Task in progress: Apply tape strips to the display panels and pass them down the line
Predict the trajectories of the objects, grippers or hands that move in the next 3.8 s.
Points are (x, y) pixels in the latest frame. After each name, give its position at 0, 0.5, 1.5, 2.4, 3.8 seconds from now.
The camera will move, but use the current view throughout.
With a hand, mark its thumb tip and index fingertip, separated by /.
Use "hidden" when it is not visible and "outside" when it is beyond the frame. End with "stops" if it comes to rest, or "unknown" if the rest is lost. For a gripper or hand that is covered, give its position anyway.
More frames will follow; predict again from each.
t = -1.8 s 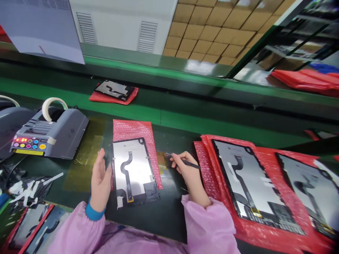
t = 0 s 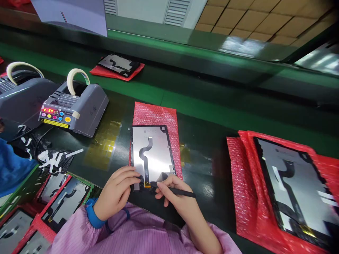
black tweezers: (177, 191) (176, 190) (188, 189) (194, 189) (151, 143)
white tape strip: hidden hidden (54, 131) (61, 138) (140, 158)
left hand: (127, 185)/(143, 183) (132, 188)/(150, 187) (65, 122)/(49, 127) (69, 144)/(67, 152) (137, 175)/(142, 165)
right hand: (157, 183)/(163, 190) (156, 182)/(162, 190) (169, 177)/(171, 184) (178, 175)/(176, 177) (140, 143)/(151, 142)

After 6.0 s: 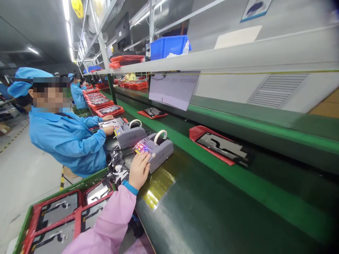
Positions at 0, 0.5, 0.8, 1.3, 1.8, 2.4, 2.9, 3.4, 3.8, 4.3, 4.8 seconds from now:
display panel on red bubble wrap: hidden hidden hidden hidden hidden hidden outside outside (265, 226) (225, 239) (225, 238)
white tape strip: hidden hidden (136, 159) (170, 179) hidden hidden (231, 230) (338, 232) (190, 161) (169, 180) (173, 218)
left hand: (148, 164)/(151, 156) (146, 163)/(143, 157) (134, 158)/(137, 163) (170, 186)/(166, 186) outside outside outside/(232, 235) outside (236, 199)/(204, 165) (199, 216)/(171, 177) (182, 253)/(205, 251)

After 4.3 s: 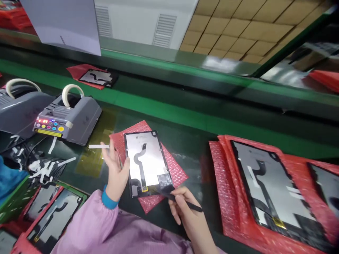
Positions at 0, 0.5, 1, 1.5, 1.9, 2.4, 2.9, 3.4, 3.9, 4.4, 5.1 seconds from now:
black tweezers: (184, 202) (177, 206) (176, 206) (183, 208) (175, 186) (147, 151) (146, 149) (200, 170) (192, 175) (190, 177) hidden
display panel on red bubble wrap: (148, 162) (148, 162) (148, 162) (148, 162) (146, 159) (146, 164) (149, 166) (149, 137) (124, 88) stops
white tape strip: (99, 147) (112, 178) (130, 218) (154, 217) (152, 191) (137, 171) (136, 162) hidden hidden hidden hidden
white tape strip: (52, 145) (52, 145) (52, 145) (52, 145) (52, 145) (52, 145) (52, 145) (52, 145) (52, 145) (51, 146) (155, 92)
left hand: (132, 158)/(101, 142) (128, 194)/(139, 182) (132, 197)/(146, 187) (142, 202)/(156, 201) (139, 210)/(157, 196) (131, 191)/(144, 187) (133, 177)/(138, 169) (154, 160)/(151, 138) (170, 140)/(170, 135) (46, 141)/(60, 149) (175, 108)/(169, 102)
right hand: (174, 194)/(172, 196) (166, 194)/(172, 209) (163, 195)/(169, 209) (170, 195)/(172, 203) (155, 194)/(167, 189) (137, 161)/(147, 158) (136, 152)/(145, 150) (181, 169)/(184, 167) (183, 173)/(183, 172) (180, 174)/(182, 172) unknown

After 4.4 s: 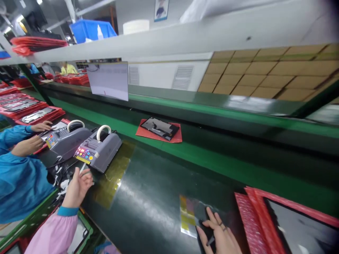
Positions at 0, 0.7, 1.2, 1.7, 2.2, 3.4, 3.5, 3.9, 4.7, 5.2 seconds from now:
black tweezers: (213, 238) hidden hidden outside outside hidden hidden hidden hidden hidden
display panel on red bubble wrap: hidden hidden hidden (224, 165) (153, 216) (156, 213) (156, 213) (156, 214) (156, 213) (157, 216)
white tape strip: (83, 168) (161, 148) (158, 145) (96, 169) (124, 205) (141, 173) (142, 173) (142, 175) (147, 182) (149, 182)
left hand: (82, 164)/(88, 171) (166, 166)/(169, 156) (166, 166)/(171, 149) (111, 181)/(109, 163) (127, 218)/(135, 209) (137, 190)/(145, 176) (138, 190)/(146, 177) (139, 191)/(147, 180) (148, 200)/(152, 190) (148, 198)/(153, 191)

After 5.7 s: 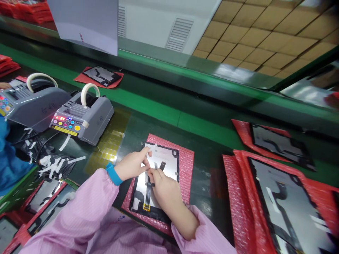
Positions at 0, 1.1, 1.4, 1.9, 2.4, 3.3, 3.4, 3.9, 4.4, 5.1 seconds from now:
black tweezers: hidden hidden hidden (196, 200) hidden hidden hidden hidden hidden (214, 194)
display panel on red bubble wrap: (156, 181) (154, 186) (154, 186) (154, 186) (158, 181) (160, 180) (160, 178) (158, 93) (154, 82) (154, 82)
display panel on red bubble wrap: (280, 145) (280, 145) (280, 145) (280, 145) (280, 145) (280, 145) (280, 145) (235, 112) (241, 60) (154, 173)
white tape strip: (153, 148) (69, 162) (94, 159) (148, 191) (153, 182) (147, 173) hidden hidden hidden hidden
left hand: (146, 168)/(152, 159) (79, 170)/(84, 163) (100, 169)/(107, 162) (157, 215)/(158, 204) (145, 201)/(152, 209) (147, 215)/(157, 198) (150, 221)/(164, 196) (174, 108)/(171, 99) (199, 101)/(183, 85) (139, 158)/(132, 147)
right hand: (151, 172)/(150, 174) (98, 121)/(94, 119) (109, 124)/(100, 117) (196, 190)/(177, 192) (157, 173)/(159, 178) (162, 143)/(167, 143) (186, 133)/(188, 130) (204, 119)/(206, 118) (279, 98)/(257, 94) (202, 181)/(201, 185)

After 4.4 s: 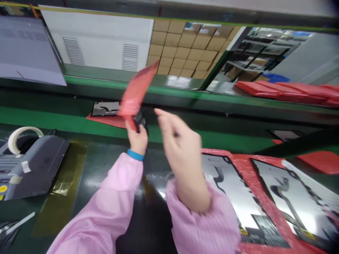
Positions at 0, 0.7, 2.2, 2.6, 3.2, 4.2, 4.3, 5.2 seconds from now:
black tweezers: hidden (174, 203) (173, 210) (150, 225) (140, 232) (137, 233) (137, 233) (136, 244)
display panel on red bubble wrap: (138, 99) (106, 212) (113, 194) (113, 194) (113, 192) stops
left hand: (138, 122)/(123, 112) (97, 194)/(92, 182) unknown
right hand: (166, 122)/(159, 119) (161, 194)/(165, 197) (160, 200)/(167, 208) (134, 219)/(141, 226) (122, 229)/(129, 235) (119, 230)/(127, 237) (119, 230)/(127, 237) outside/(120, 245)

